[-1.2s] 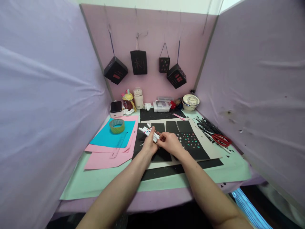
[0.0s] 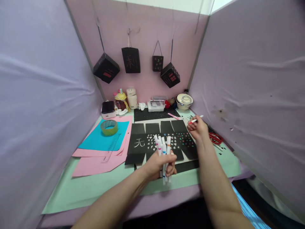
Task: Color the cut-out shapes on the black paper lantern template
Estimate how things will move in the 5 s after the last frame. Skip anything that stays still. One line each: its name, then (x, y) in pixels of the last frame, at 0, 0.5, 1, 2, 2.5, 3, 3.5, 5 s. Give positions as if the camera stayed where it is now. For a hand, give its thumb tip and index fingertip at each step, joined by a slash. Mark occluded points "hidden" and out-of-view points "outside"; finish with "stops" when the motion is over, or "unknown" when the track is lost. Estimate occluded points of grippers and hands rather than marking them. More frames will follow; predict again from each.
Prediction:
bunch of white markers: (164, 158) (179, 163) stops
white marker with red tip: (196, 120) (186, 138) (184, 141) (184, 140) (184, 141) (184, 140) stops
left hand: (175, 153)/(171, 161) (179, 159)/(180, 162) (176, 160)/(178, 163) (176, 160)/(176, 162) stops
right hand: (192, 113)/(192, 121) (184, 136)/(184, 137) (183, 140)/(184, 142) stops

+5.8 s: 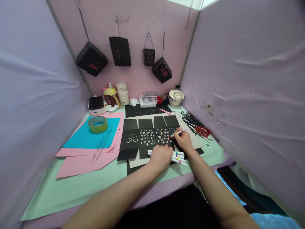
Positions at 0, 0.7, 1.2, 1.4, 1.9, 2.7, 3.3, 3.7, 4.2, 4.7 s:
white marker with red tip: (176, 134) (176, 134) (176, 134) (176, 134) (176, 134) (176, 134) (176, 134) (178, 133) (176, 126) (171, 131)
right hand: (176, 133)/(176, 135) (176, 134)/(176, 136) (175, 134)/(175, 136) (175, 134)/(175, 136) (175, 133)/(175, 136) (176, 134)/(176, 136) (176, 133)/(176, 135) (178, 132)/(178, 135) (173, 126)/(171, 126) (168, 131)/(166, 134)

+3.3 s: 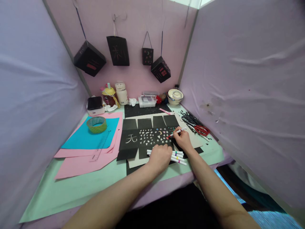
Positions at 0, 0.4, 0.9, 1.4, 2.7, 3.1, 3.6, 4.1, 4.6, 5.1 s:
white marker with red tip: (175, 134) (178, 133) (175, 126) (170, 131) (169, 133) stops
right hand: (175, 132)/(175, 135) (177, 131)/(177, 134) (173, 126)/(170, 126) (167, 131)/(166, 134) stops

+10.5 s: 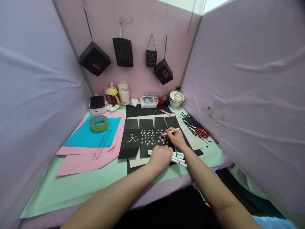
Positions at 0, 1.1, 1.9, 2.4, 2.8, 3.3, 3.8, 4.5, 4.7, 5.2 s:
white marker with red tip: (170, 132) (172, 131) (177, 129) (177, 130) (176, 130) (176, 131) (176, 130) (181, 125) (175, 124) (171, 127)
right hand: (168, 132)/(167, 135) (172, 129)/(170, 132) (176, 129)/(173, 130) (175, 129)/(173, 131) (174, 128)/(172, 131) (174, 129)/(172, 131) (174, 128)/(172, 131) (178, 124)/(175, 122) (172, 123)/(169, 120) (168, 127)/(166, 123)

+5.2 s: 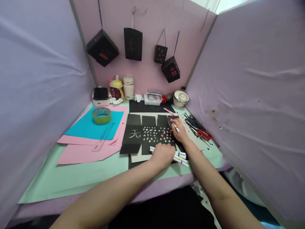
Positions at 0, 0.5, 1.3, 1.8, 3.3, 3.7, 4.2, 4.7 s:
white marker with red tip: (175, 125) (174, 126) (179, 126) (175, 129) (183, 124) (180, 128) stops
right hand: (172, 125)/(170, 122) (172, 126)/(169, 123) (177, 126)/(174, 123) (174, 132)/(171, 132) (182, 122)/(177, 121) (178, 127)/(177, 128) stops

